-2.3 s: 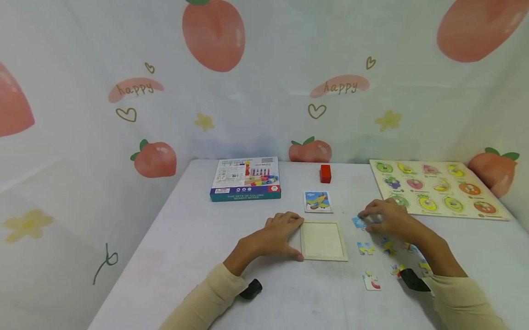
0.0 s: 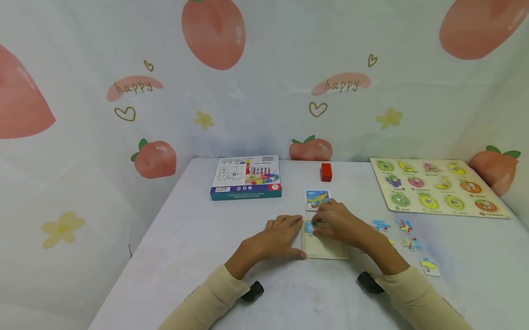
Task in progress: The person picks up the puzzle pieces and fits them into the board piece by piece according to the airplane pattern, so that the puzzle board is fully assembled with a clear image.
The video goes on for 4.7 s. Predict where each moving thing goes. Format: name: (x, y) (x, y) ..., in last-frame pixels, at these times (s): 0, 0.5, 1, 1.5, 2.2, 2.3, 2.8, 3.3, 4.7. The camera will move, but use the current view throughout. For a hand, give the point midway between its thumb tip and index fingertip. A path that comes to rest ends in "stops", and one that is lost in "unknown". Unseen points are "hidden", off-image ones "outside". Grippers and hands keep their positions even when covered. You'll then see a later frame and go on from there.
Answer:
blue sky edge puzzle piece: (381, 225) (381, 225) (381, 225) (381, 225) (380, 224) (380, 225) (379, 225) (377, 225) (321, 225)
right hand: (312, 230) (313, 228) (313, 228) (336, 225) (377, 227) (380, 228) (381, 229) (379, 229) (323, 229)

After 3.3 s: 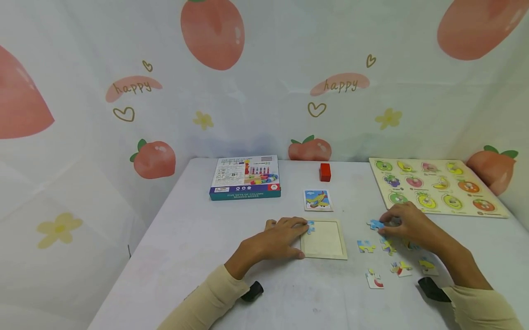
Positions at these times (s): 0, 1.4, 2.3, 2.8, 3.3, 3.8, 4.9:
blue sky edge puzzle piece: (376, 225) (320, 225) stops
right hand: (378, 229) (322, 229) (319, 230) (320, 229) (318, 230) (320, 227) (363, 227)

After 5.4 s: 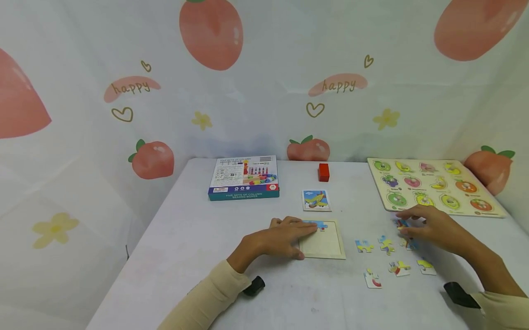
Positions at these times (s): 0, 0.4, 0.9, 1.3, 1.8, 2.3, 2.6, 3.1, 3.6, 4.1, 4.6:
red airplane tail puzzle piece: (402, 224) (401, 224) (402, 226) (402, 225) (402, 225) (385, 222) (366, 221) (340, 224) (331, 225) stops
right hand: (396, 226) (402, 226) (401, 228) (402, 228) (404, 229) (386, 224) (367, 223) (340, 226) (331, 229) stops

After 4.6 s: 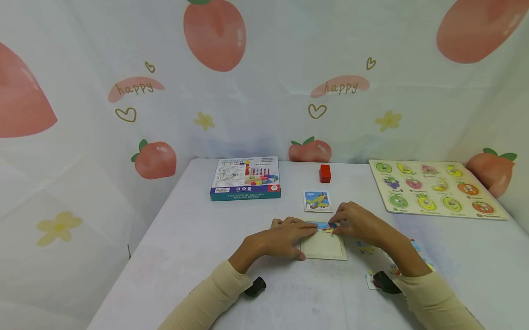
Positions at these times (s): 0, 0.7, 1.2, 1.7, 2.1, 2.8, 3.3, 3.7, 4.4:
blue and yellow edge puzzle piece: (365, 247) (365, 247) (365, 247) (364, 246) (364, 248) (363, 245) (350, 240) (332, 239) (312, 235)
right hand: (329, 232) (331, 230) (336, 229) (359, 248) (366, 254) (363, 252) (349, 246) (334, 242) (313, 239)

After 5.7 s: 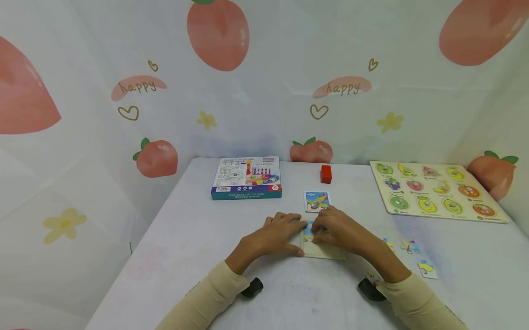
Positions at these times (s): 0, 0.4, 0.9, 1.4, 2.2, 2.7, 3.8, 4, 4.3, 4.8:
yellow airplane body puzzle piece: (389, 245) (389, 245) hidden hidden (388, 247) (388, 246) (355, 238) (345, 237) (333, 237) (322, 236)
right hand: (311, 239) (312, 238) (316, 235) (349, 237) (389, 252) (390, 253) (357, 244) (347, 242) (335, 241) (325, 240)

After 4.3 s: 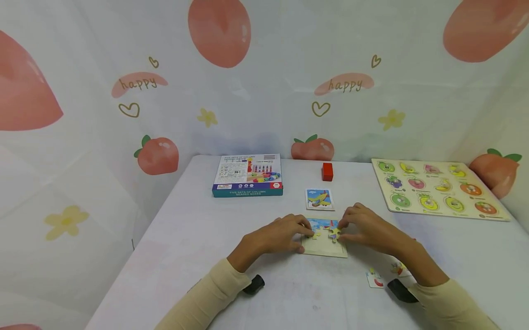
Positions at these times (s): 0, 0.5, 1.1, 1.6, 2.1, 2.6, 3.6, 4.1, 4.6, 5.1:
yellow airplane body puzzle piece: (335, 235) (324, 234) stops
right hand: (336, 239) (327, 238) (322, 237) (322, 238) (320, 238) (321, 238) (320, 238) (320, 239) (325, 235) (326, 233)

